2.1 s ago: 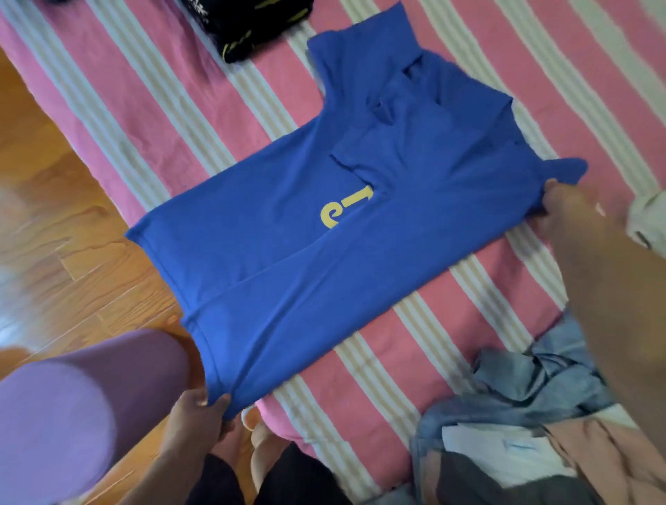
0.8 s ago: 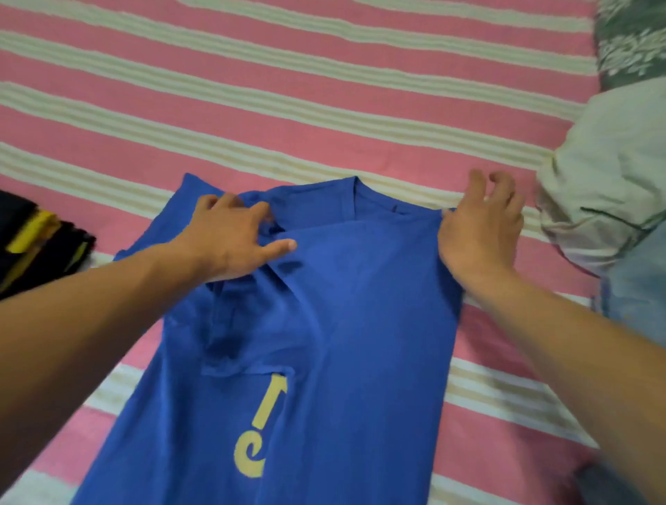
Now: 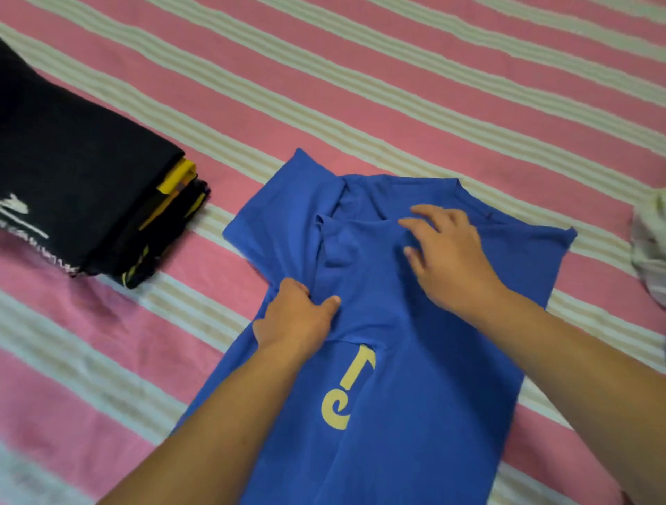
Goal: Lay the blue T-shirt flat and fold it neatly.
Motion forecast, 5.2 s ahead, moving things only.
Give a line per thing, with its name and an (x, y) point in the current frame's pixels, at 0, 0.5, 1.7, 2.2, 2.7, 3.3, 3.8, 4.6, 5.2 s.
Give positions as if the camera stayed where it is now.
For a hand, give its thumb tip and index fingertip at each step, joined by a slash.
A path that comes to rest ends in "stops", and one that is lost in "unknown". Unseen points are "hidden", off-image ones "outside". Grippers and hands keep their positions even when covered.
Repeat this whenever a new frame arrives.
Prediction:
blue T-shirt: (380, 349) (364, 361) (360, 386) (327, 362) (362, 348) (324, 384) (331, 445) (428, 446) (454, 428)
left hand: (337, 292)/(309, 298) (313, 327)/(299, 346) (365, 354)/(361, 363) (429, 414)/(425, 357) (251, 231)/(240, 237) (197, 361)/(195, 343) outside outside outside
right hand: (410, 249)/(408, 219) (334, 237)/(343, 227) (442, 216)/(445, 208) (455, 335)/(459, 293) (309, 206)/(303, 201) (242, 236)/(271, 205) (476, 317)/(446, 310) (629, 282)/(602, 272) (645, 304)/(628, 289)

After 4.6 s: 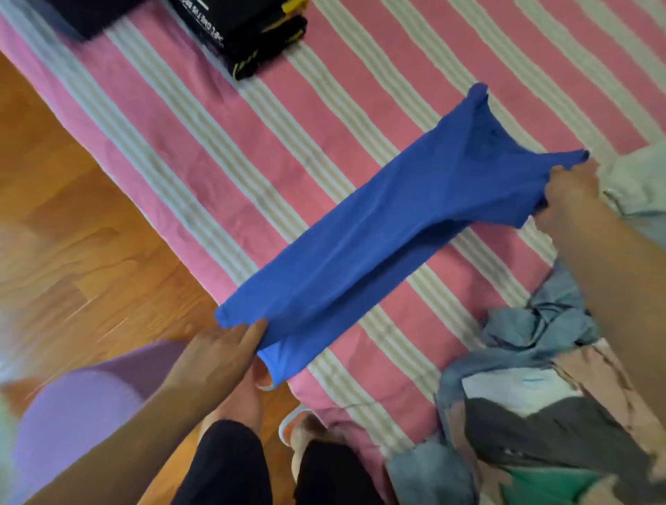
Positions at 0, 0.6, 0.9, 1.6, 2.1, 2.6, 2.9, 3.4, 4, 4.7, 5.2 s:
blue T-shirt: (390, 224) (408, 223) (404, 228) (392, 230) (388, 235) (392, 232) (425, 210) (443, 209) (439, 205) (421, 209) (412, 217)
left hand: (232, 354)/(249, 331) (259, 377)/(267, 372) (283, 371)/(274, 361) (222, 301)/(217, 305) (299, 274)/(309, 271) (437, 154)/(455, 150) (497, 124)/(497, 119) (473, 171)/(479, 160) (494, 163)/(508, 151) (447, 145)/(462, 142) (436, 175)/(449, 170)
right hand: (548, 170)/(539, 165) (552, 193)/(553, 195) (527, 233)/(535, 240) (292, 370)/(286, 382) (409, 329)/(402, 333) (531, 207)/(527, 229) (532, 237)/(530, 241) (546, 255)/(549, 257) (527, 235)/(523, 244) (494, 180)/(510, 163) (433, 258)/(432, 246)

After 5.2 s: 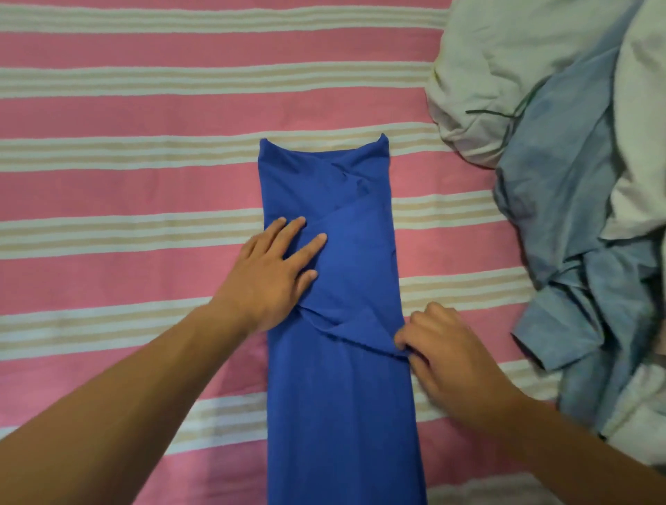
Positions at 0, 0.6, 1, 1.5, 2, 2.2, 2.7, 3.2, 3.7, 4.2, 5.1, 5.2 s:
blue T-shirt: (341, 338) (349, 341) (341, 323) (346, 431) (349, 432) (356, 433) (345, 400) (346, 445) (345, 395) (346, 405) (344, 378) (344, 383)
left hand: (312, 273)/(316, 242) (304, 397)/(335, 372) (283, 174)/(275, 187) (251, 383)/(266, 365) (331, 320)/(336, 273) (339, 313)/(336, 266) outside outside outside outside/(273, 468) outside outside
right hand: (413, 361)/(398, 356) (404, 264)/(384, 256) (366, 174)/(369, 175) (412, 378)/(406, 372) (336, 299)/(345, 256) (340, 297)/(347, 254) outside outside outside outside/(428, 499) outside/(383, 486) outside

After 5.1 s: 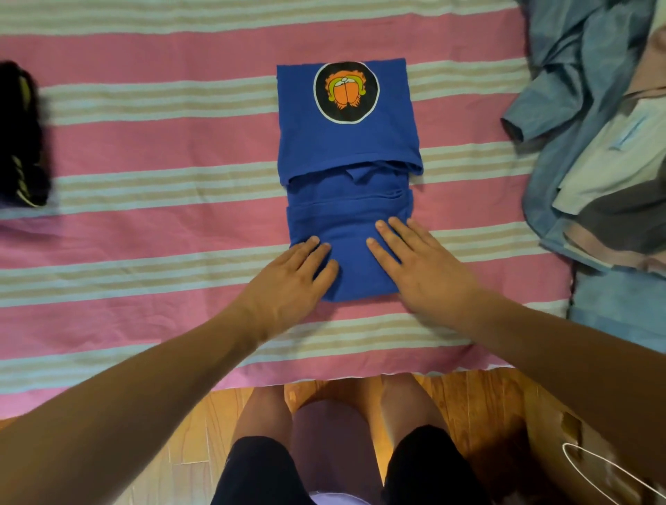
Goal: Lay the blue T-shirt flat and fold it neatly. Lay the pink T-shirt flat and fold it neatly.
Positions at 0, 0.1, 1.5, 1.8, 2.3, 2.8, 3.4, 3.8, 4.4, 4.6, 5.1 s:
blue T-shirt: (350, 182) (349, 183) (344, 198) (335, 196) outside outside outside stops
pink printed T-shirt: (630, 224) (630, 224) (630, 224) (630, 224) (630, 224) (630, 224) (630, 224) (630, 224) outside outside hidden
left hand: (315, 282)/(323, 261) (309, 291)/(320, 273) (314, 197)/(294, 159) (307, 185)/(285, 156) outside outside outside unknown
right hand: (399, 281)/(378, 235) (413, 294)/(391, 255) (370, 186)/(379, 145) (367, 179)/(375, 139) outside outside outside/(19, 96) outside outside unknown

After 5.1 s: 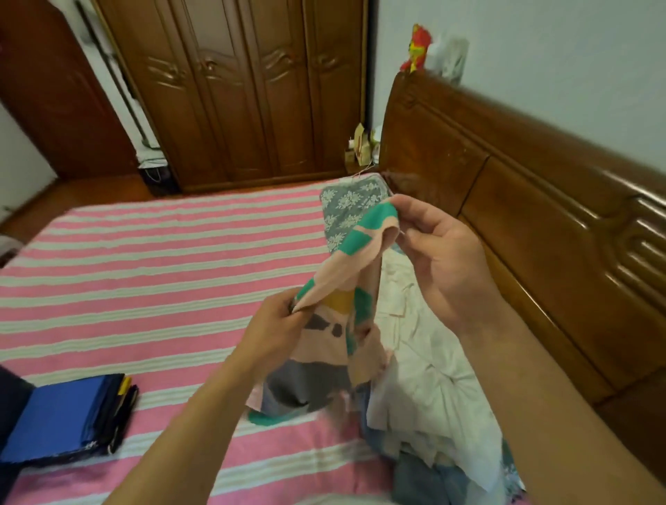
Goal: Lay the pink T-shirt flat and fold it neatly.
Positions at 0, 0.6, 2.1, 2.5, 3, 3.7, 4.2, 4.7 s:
pink printed T-shirt: (333, 323) (289, 377) (276, 371) (259, 334) (193, 391) (199, 419) outside (178, 303)
left hand: (316, 299)/(327, 305) (301, 257)/(302, 263) (119, 375)/(130, 370) (90, 298)/(106, 290) outside outside/(12, 465) outside outside
right hand: (408, 227)/(390, 205) (308, 260)/(295, 255) (356, 199)/(345, 203) (352, 216)/(346, 212) (309, 345)/(304, 345) (319, 415)/(310, 403) outside (292, 223)/(276, 217)

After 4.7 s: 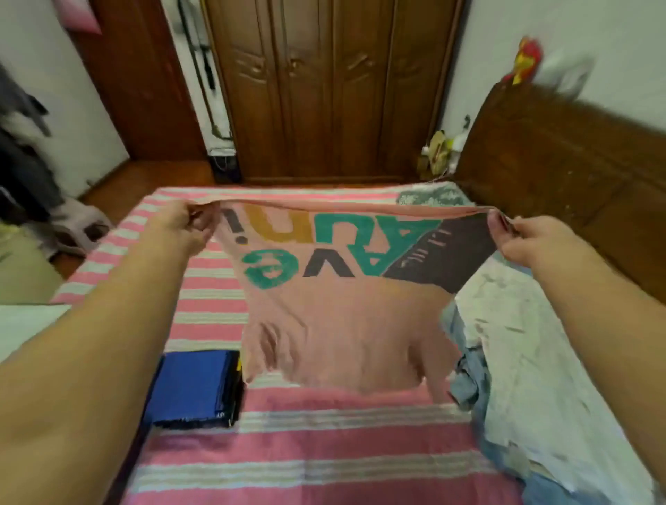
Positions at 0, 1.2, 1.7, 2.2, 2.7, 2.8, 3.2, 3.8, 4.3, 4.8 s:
pink printed T-shirt: (349, 292) (338, 395) (337, 419) (331, 399) (357, 385) (359, 392) (349, 377) (345, 383) (345, 386) (340, 385)
left hand: (203, 209)/(205, 200) outside outside (378, 356)/(378, 342) (398, 348)/(395, 334) (397, 351)/(396, 336) (355, 338)/(366, 349) (368, 340)/(374, 346) (367, 343)/(368, 345) (364, 356)/(361, 361)
right hand: (514, 228)/(503, 220) (445, 497)/(450, 499) outside (407, 344)/(420, 345) (438, 361)/(448, 369) (433, 364)/(445, 370) (388, 350)/(390, 343) (393, 396)/(401, 379) (401, 388)/(394, 379) (404, 397)/(398, 392)

